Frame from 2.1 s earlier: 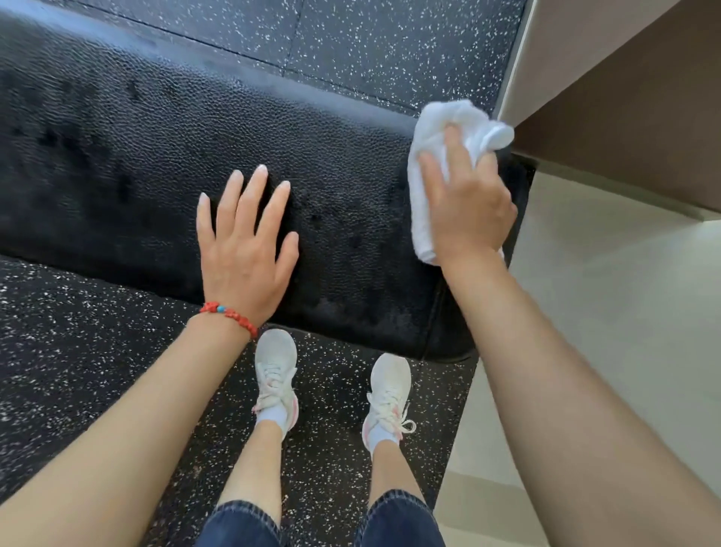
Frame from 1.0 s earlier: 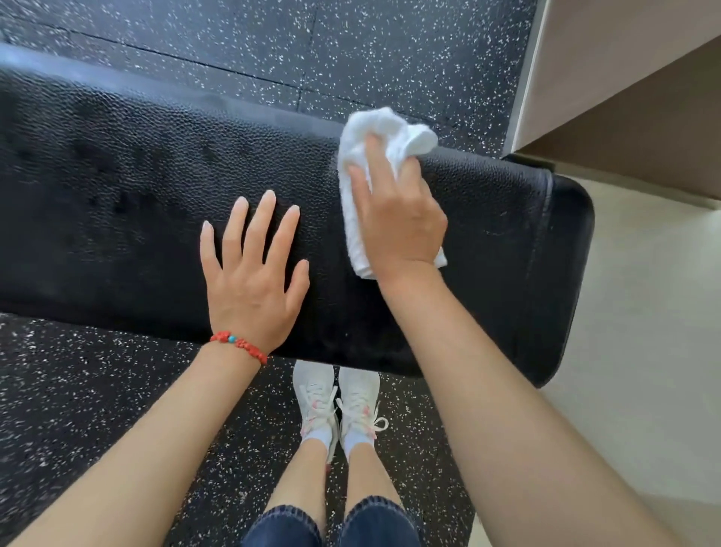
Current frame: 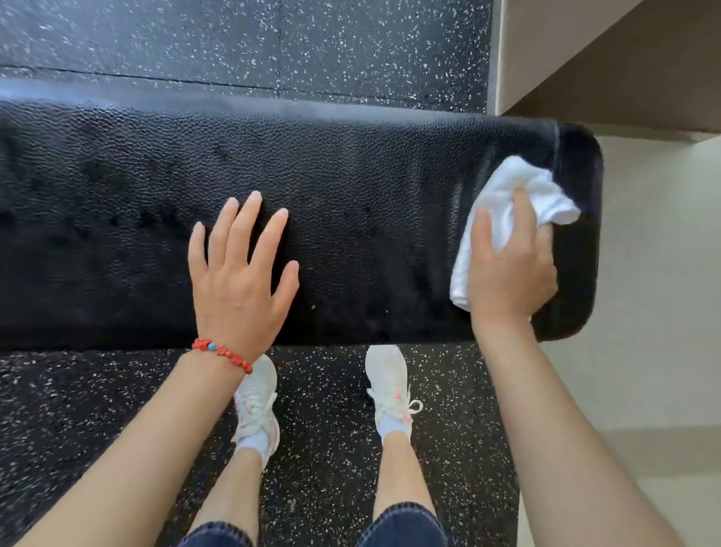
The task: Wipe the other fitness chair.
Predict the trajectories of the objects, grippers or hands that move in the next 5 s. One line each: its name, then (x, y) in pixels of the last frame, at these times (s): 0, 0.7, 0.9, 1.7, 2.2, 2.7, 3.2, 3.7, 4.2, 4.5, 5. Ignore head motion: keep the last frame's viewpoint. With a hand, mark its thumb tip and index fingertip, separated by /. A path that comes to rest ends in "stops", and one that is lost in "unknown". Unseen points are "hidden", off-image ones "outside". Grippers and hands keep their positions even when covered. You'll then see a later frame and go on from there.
white cleaning cloth: (505, 226) (373, 260) (355, 264) (328, 152) (219, 164) (171, 196) (387, 149) (213, 178) (204, 238) (18, 250) outside
left hand: (287, 253)/(274, 209) (241, 249)/(230, 204) (237, 251)/(228, 204) (157, 259)/(138, 213) (40, 266)/(2, 225) (23, 268)/outside (25, 269)/outside (21, 267)/outside outside outside outside
right hand: (481, 208)/(514, 191) (357, 245)/(380, 231) (357, 247)/(369, 231) (301, 132)/(316, 101) (194, 160)/(205, 133) (154, 178)/(162, 153) (364, 128)/(387, 104) (180, 155)/(206, 133) (184, 220)/(204, 202) outside/(6, 207) outside

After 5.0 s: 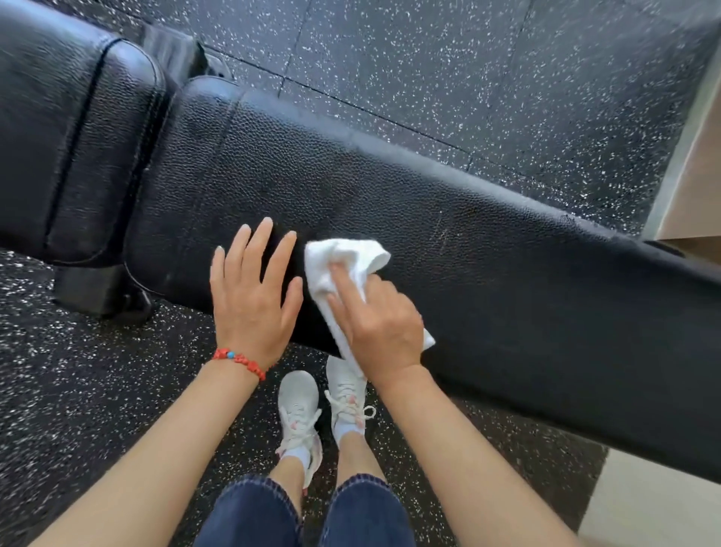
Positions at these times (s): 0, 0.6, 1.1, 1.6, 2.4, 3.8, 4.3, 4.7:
white cleaning cloth: (349, 295) (336, 260) (315, 213) (289, 173) (195, 223) (56, 97) outside outside
left hand: (293, 271)/(285, 232) (215, 240)/(204, 195) (183, 232)/(180, 189) (122, 199)/(114, 152) (117, 197)/(116, 153) outside outside outside
right hand: (337, 285)/(345, 258) (324, 242)/(339, 227) (303, 190)/(323, 182) (273, 150)/(302, 134) (172, 204)/(201, 189) (30, 80)/(51, 57) outside outside

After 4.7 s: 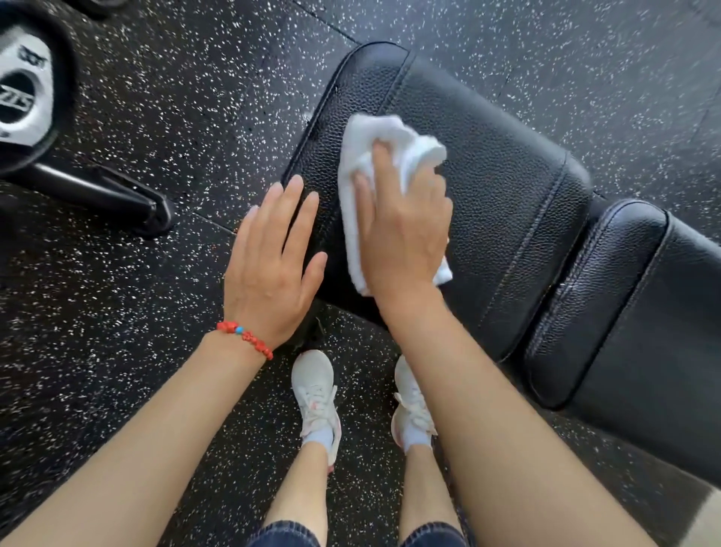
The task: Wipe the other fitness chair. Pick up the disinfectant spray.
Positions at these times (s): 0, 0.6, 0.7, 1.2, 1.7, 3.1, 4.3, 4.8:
white cleaning cloth: (388, 197) (372, 113) (355, 148) (396, 97) (522, 228) hidden hidden hidden
left hand: (316, 240)/(304, 192) (313, 266)/(297, 217) (313, 265)/(295, 218) (323, 264)/(301, 219) (375, 257)/(358, 205) unknown
right hand: (366, 171)/(386, 149) (351, 83)/(363, 62) (332, 130)/(338, 107) (375, 64)/(382, 28) (512, 212)/(522, 208) unknown

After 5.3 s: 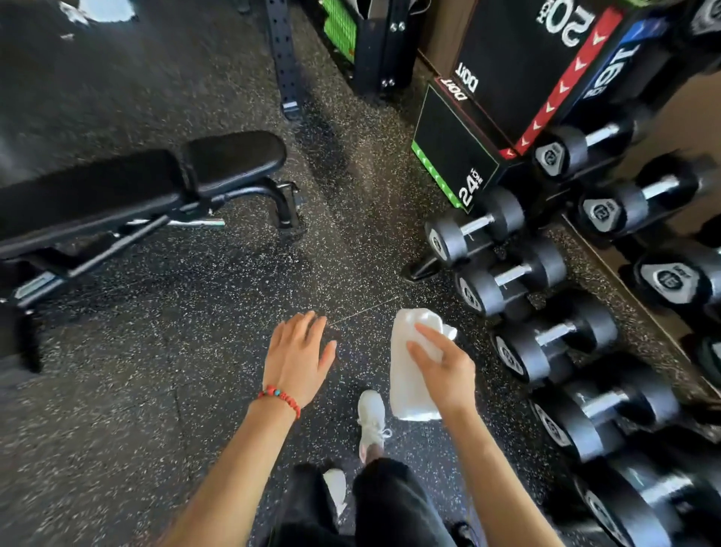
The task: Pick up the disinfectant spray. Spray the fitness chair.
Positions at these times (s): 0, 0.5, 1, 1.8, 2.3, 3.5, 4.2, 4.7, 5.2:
white cleaning cloth: (418, 363) (429, 236) (391, 137) (398, 37) (418, 5) outside outside outside outside
left hand: (330, 339)/(319, 318) (355, 225)/(342, 213) (334, 128)/(324, 120) (360, 32)/(355, 27) outside outside outside outside outside
right hand: (410, 342)/(416, 323) (422, 219)/(424, 208) (387, 124)/(389, 118) (395, 26)/(398, 22) outside outside outside outside outside

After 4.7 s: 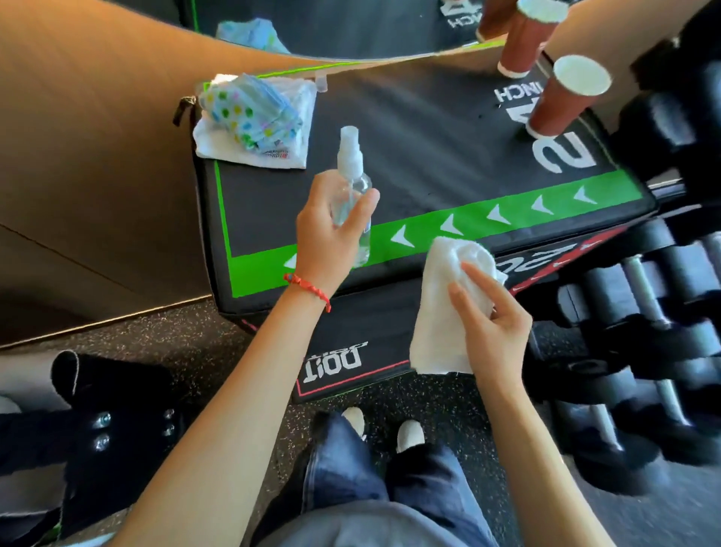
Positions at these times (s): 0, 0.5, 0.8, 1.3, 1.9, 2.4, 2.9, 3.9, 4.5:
white cleaning cloth: (453, 305) (617, 436) outside outside outside outside outside outside outside
clear spray bottle: (351, 203) (537, 332) (680, 483) outside outside outside outside outside outside
left hand: (369, 190)/(358, 190) (583, 303)/(561, 324) outside outside outside outside unknown
right hand: (452, 281)/(463, 264) (626, 409)/(659, 405) outside outside outside outside outside outside outside

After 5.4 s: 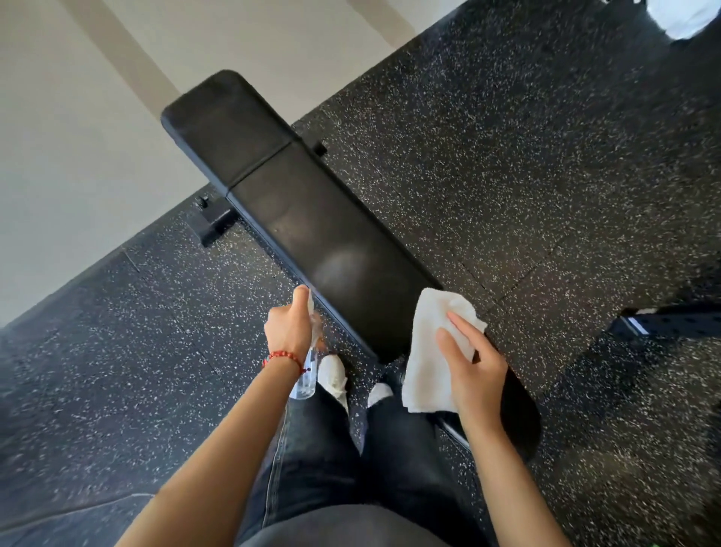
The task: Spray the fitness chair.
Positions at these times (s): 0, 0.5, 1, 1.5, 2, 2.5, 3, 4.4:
white cleaning cloth: (439, 350) (396, 237) (310, 164) (192, 101) (113, 41) outside outside outside
clear spray bottle: (306, 350) (269, 272) (194, 190) (86, 112) (36, 96) outside outside outside
left hand: (304, 286)/(311, 320) (250, 208)/(266, 243) (179, 130)/(189, 164) (74, 52)/(84, 87) (3, 33)/(29, 76) outside outside outside
right hand: (439, 331)/(446, 314) (392, 221)/(396, 201) (306, 151)/(309, 128) (194, 91)/(193, 66) (112, 33)/(100, 6) outside outside outside

